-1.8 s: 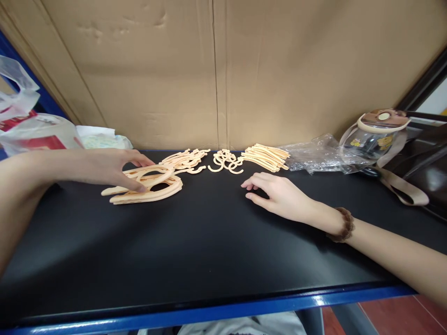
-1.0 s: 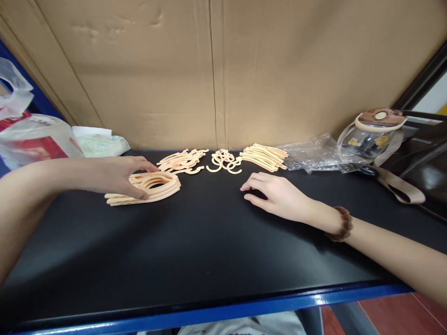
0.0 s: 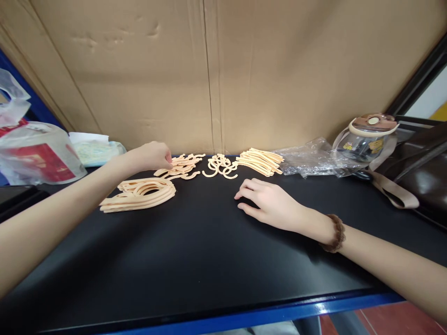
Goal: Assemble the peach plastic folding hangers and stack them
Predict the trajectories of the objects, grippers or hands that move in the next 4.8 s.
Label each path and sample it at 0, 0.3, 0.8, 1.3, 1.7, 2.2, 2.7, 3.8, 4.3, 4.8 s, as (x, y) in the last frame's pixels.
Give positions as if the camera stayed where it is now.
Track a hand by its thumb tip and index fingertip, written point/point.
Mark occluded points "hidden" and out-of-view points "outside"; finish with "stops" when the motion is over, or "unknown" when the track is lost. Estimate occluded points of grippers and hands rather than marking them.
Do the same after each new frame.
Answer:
pair of peach hanger end pieces: (183, 160) (184, 155) (236, 219) (234, 221) (231, 221) stops
peach hanger hook: hidden hidden hidden (227, 168) (224, 156) (225, 168) (233, 209) (236, 205) stops
peach hanger hook: hidden hidden hidden hidden (228, 170) (228, 178) (228, 179) (220, 168) hidden hidden
curved peach hanger arm: hidden hidden hidden hidden hidden hidden hidden hidden (255, 163) (247, 168)
left hand: (175, 163)/(170, 167) (172, 157)/(167, 162) (205, 218)/(209, 223) (228, 213)/(227, 211) (227, 212)/(228, 209) (223, 201)/(227, 191) (227, 211)/(231, 204) (229, 222)/(239, 212) (231, 219)/(236, 221) (228, 220)/(236, 220)
right hand: (241, 204)/(237, 201) (240, 205)/(238, 202) (250, 189)/(245, 187) (232, 168)/(234, 168) (229, 159)/(231, 165) (240, 187)/(243, 189) (241, 186)/(239, 187) (245, 162)/(247, 164) (258, 170)/(264, 168) (258, 170)/(263, 172)

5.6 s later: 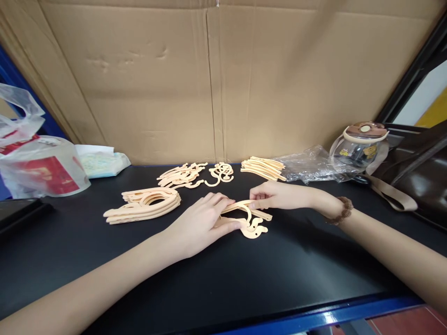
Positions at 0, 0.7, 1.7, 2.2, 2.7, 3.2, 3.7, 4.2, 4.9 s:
curved peach hanger arm: (251, 210) (249, 212) (244, 216) (240, 207) (238, 210) (233, 203) (233, 196) (232, 193) (233, 192)
curved peach hanger arm: (239, 204) (242, 200) (236, 202) (236, 200) (236, 200) (230, 196) (233, 201) (233, 204) (234, 206)
left hand: (241, 223)/(238, 207) (225, 203)/(228, 199) (226, 206)/(218, 206) (228, 209)/(219, 202) (223, 227)/(220, 195) (213, 203)/(216, 195) (214, 202)/(217, 200) (215, 197)/(213, 204) (213, 198)/(215, 200)
right hand: (249, 209)/(260, 213) (253, 192)/(265, 198) (256, 225)/(244, 200) (261, 212)/(243, 194) (254, 204)/(244, 195) (252, 217)/(241, 194) (254, 205)/(244, 195) (248, 205)/(248, 201) (252, 192)/(247, 194)

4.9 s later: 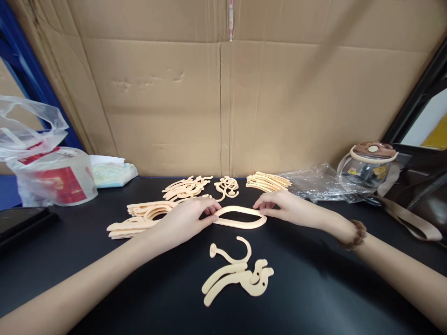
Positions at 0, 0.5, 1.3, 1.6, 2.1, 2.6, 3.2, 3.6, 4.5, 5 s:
pair of peach hanger end pieces: (240, 276) (240, 276) (240, 276) (240, 276) (240, 276) (240, 276) (240, 276) (240, 276) (244, 274) (249, 278)
peach hanger hook: (235, 260) (235, 260) (235, 260) (235, 260) (235, 260) (235, 260) (235, 260) (235, 260) (235, 260) (258, 261)
left hand: (219, 215)/(221, 217) (220, 216)/(220, 219) (222, 221)/(221, 223) (221, 223)/(221, 221) (218, 212)/(221, 214) (225, 217)/(223, 213) (224, 218)/(221, 222) (225, 220)/(222, 221) (238, 280)/(237, 259) (228, 274)/(227, 279)
right hand: (260, 211)/(254, 211) (263, 214)/(258, 215) (263, 216)/(260, 217) (265, 212)/(260, 214) (262, 217)/(257, 216) (262, 214)/(261, 214) (263, 211)/(260, 214) (264, 214)/(261, 215) (274, 302)/(252, 258) (274, 261)/(258, 270)

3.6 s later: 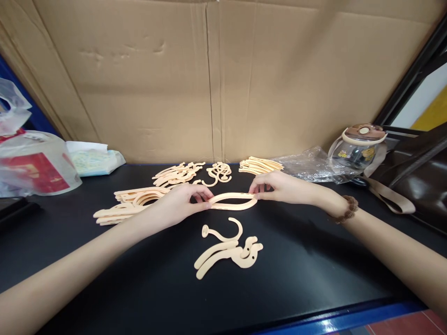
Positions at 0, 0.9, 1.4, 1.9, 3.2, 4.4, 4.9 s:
pair of peach hanger end pieces: (230, 252) (234, 251) (238, 255) (231, 255) (231, 265) stops
peach hanger hook: (226, 238) (226, 238) (247, 239) (261, 249) (264, 220) (244, 186) (242, 196)
curved peach hanger arm: (232, 195) (234, 195) (234, 195) (234, 195) (233, 195) (201, 220) (202, 219)
left hand: (216, 203)/(213, 205) (227, 257)/(227, 238) (218, 252)/(216, 256) (226, 249)/(228, 252) (216, 199)/(212, 200) (237, 223)/(221, 231) (241, 227)/(208, 236)
right hand: (255, 197)/(252, 198) (260, 273)/(241, 237) (262, 238)/(247, 247) (268, 251)/(285, 248) (286, 227)/(287, 228) (245, 188)/(239, 203) (237, 210)/(237, 204)

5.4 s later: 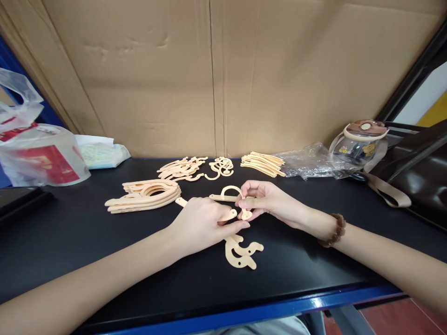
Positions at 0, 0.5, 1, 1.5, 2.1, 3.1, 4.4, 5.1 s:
peach hanger hook: (240, 194) (236, 195) (240, 192) (240, 195) (253, 202) (219, 168) (226, 174) (232, 177)
curved peach hanger arm: (208, 210) (209, 209) (209, 211) (212, 214) (209, 214) (207, 188) (209, 199) (206, 213)
curved peach hanger arm: (230, 198) (230, 198) (230, 198) (230, 198) (230, 198) (246, 206) (245, 201) (247, 200)
left hand: (248, 222)/(212, 227) (243, 214)/(217, 228) (241, 219)/(226, 231) (247, 233)/(238, 223) (241, 233)/(228, 228) (215, 186)/(209, 193) (225, 189)/(229, 195) (232, 192)/(240, 196)
right hand: (239, 203)/(243, 198) (238, 199)/(233, 204) (243, 218)/(237, 208) (243, 224)/(242, 215) (239, 231)/(233, 214) (252, 194)/(244, 200) (248, 210)/(236, 199) (241, 208)/(237, 200)

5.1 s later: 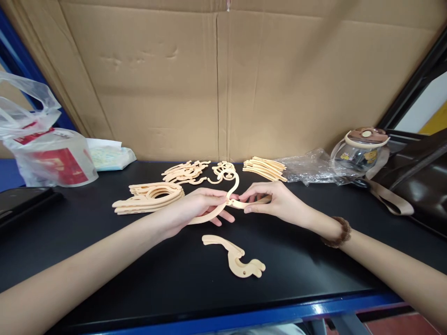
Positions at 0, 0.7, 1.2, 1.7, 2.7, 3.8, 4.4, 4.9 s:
pair of peach hanger end pieces: (235, 252) (235, 252) (235, 252) (235, 252) (235, 252) (234, 253) (227, 232) (233, 239)
peach hanger hook: (235, 181) (237, 182) (244, 191) (241, 190) (259, 166) (279, 177) stops
curved peach hanger arm: (210, 216) (209, 217) (214, 217) (209, 218) (236, 188) (247, 193) stops
curved peach hanger arm: (249, 204) (250, 203) (252, 206) (252, 209) (263, 186) (262, 197) stops
left hand: (235, 196)/(242, 200) (234, 197)/(242, 198) (241, 206)/(243, 211) (242, 209)/(239, 212) (222, 191)/(229, 190) (220, 257)/(227, 238) (218, 234)/(221, 225) (238, 251)/(232, 248)
right hand: (244, 212)/(239, 204) (243, 213)/(244, 210) (243, 215)/(245, 214) (243, 218)/(244, 216) (258, 186)/(267, 180) (251, 199)/(242, 194) (250, 203)/(239, 198) (246, 203)/(239, 199)

